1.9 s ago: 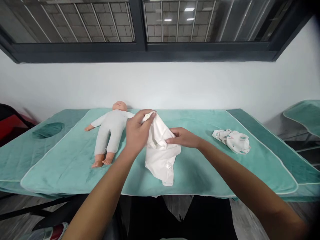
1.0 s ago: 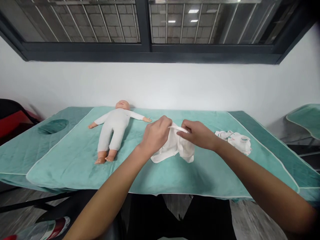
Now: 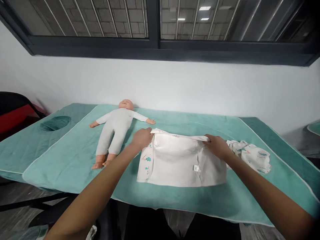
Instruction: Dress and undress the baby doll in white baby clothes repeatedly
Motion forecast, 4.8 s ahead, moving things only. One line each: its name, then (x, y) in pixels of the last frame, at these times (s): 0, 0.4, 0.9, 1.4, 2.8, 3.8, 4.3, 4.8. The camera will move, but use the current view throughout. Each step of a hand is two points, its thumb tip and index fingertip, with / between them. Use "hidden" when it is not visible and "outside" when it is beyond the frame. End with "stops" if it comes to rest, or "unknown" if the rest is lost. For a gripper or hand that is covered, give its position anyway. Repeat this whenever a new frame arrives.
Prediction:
white printed baby shirt: (180, 160) (174, 142) (177, 139) (177, 142) (175, 143) (173, 141) (173, 141) (169, 141)
left hand: (152, 132)/(150, 134) (156, 126)/(153, 125) (170, 155)/(171, 148) (159, 153)/(160, 154) (146, 132)/(146, 128) (141, 130)/(138, 126) (137, 133)/(136, 126) (138, 132)/(136, 127)
right hand: (204, 141)/(204, 143) (193, 130)/(195, 130) (190, 151)/(191, 146) (193, 156)/(194, 159) (195, 137)/(194, 131) (189, 125)/(188, 126) (175, 134)/(176, 130) (171, 134)/(174, 128)

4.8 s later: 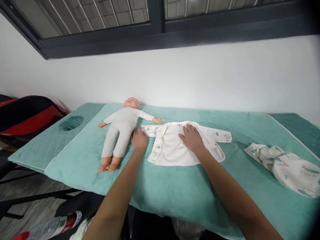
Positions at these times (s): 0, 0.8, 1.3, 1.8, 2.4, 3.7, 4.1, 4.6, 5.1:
white printed baby shirt: (176, 144) (181, 143) (182, 144) (182, 145) (183, 145) (179, 149) stops
baby doll: (122, 125) (122, 125) (122, 125) (122, 125) (122, 125) (122, 125) (122, 125) (124, 127) (168, 133)
left hand: (143, 132)/(142, 127) (144, 131)/(143, 128) (144, 132)/(143, 129) (143, 132)/(144, 129) (143, 132)/(144, 129) (138, 133)/(141, 128) (113, 128)/(115, 129) (115, 127)/(121, 126) (158, 135)/(159, 127)
right hand: (179, 135)/(182, 128) (206, 163)/(204, 163) (211, 166)/(213, 170) (179, 170)/(180, 172) (163, 167)/(165, 168) (161, 148)/(159, 146) (136, 111)/(144, 107) (131, 108)/(132, 111) (172, 106)/(169, 109)

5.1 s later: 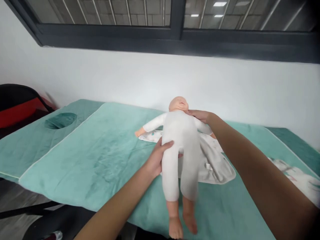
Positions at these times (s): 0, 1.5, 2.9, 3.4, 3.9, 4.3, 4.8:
white printed baby shirt: (209, 160) (174, 157) (178, 157) (178, 148) (185, 160) (182, 157) (194, 154)
baby doll: (180, 140) (205, 155) (201, 155) (192, 152) (189, 151) (190, 150) (194, 150)
left hand: (174, 142)/(171, 133) (175, 145)/(174, 137) (169, 134)/(169, 137) (176, 124)/(175, 128) (187, 139)/(183, 136) (183, 133)/(176, 132) (195, 123)/(193, 127)
right hand: (184, 112)/(178, 114) (178, 135)/(178, 128) (214, 143)/(211, 146) (201, 147)/(201, 136) (200, 143)/(197, 135) (201, 143)/(197, 136) (203, 143)/(197, 137)

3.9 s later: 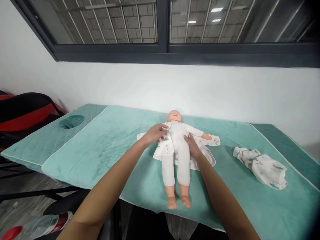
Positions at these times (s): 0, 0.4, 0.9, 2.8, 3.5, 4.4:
white printed baby shirt: (165, 145) (167, 147) (174, 142) (196, 140) (182, 138) (176, 137)
left hand: (170, 131)/(169, 130) (170, 129)/(166, 128) (179, 119)/(178, 124) (196, 130)/(197, 127) (183, 130)/(185, 124) (161, 135)/(161, 136)
right hand: (184, 136)/(185, 131) (185, 136)/(183, 131) (186, 136)/(183, 132) (203, 134)/(199, 125) (191, 149)/(181, 142) (196, 144)/(190, 144)

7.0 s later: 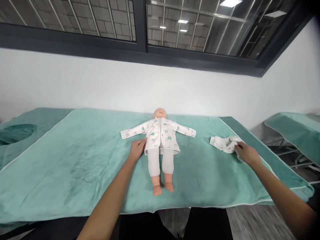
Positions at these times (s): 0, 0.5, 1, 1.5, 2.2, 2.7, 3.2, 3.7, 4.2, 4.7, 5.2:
white printed baby pants: (228, 144) (174, 135) (160, 147) (178, 150) (183, 190) (170, 176) (168, 167) (169, 169) (171, 180) (168, 206) (164, 198)
left hand: (146, 138)/(142, 148) (178, 149)/(171, 128) (155, 136)/(156, 127) (174, 150)/(176, 140) (155, 142)/(158, 142) (167, 155)/(166, 147) (169, 145)/(167, 135) (172, 148)/(173, 141) (171, 178)/(173, 166) (173, 193)/(174, 181) (166, 182)/(165, 176)
right hand: (234, 146)/(234, 147) (174, 123)/(173, 124) (167, 128)/(170, 131) (186, 133)/(181, 137) (207, 174)/(191, 159) (188, 172)/(177, 174) (180, 149)/(173, 154) (181, 161)/(171, 159) (184, 167)/(177, 164) (177, 188)/(170, 185) (176, 188)/(173, 185)

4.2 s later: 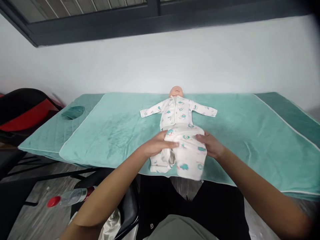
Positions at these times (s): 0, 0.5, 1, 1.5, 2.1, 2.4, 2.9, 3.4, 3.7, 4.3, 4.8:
white printed baby pants: (180, 150) (177, 170) (175, 165) (175, 160) (177, 145) (179, 140) (180, 135) (181, 142) (179, 137) (172, 133) (173, 134)
left hand: (179, 147)/(183, 138) (181, 160)/(184, 152) (177, 153)/(177, 149) (181, 152)/(183, 144) (175, 128)/(175, 124) (176, 126)/(175, 122) (173, 121)/(176, 117) (177, 136)/(178, 132) (177, 126)/(173, 124) (172, 118)/(167, 122) (174, 124)/(173, 124)
right hand: (193, 140)/(188, 138) (186, 158)/(181, 156) (186, 160)/(184, 157) (193, 149)/(190, 147) (191, 131)/(190, 128) (194, 129)/(193, 127) (195, 127)/(193, 126) (196, 129)/(196, 128) (195, 128)/(193, 122) (181, 122)/(176, 119) (177, 121)/(178, 122)

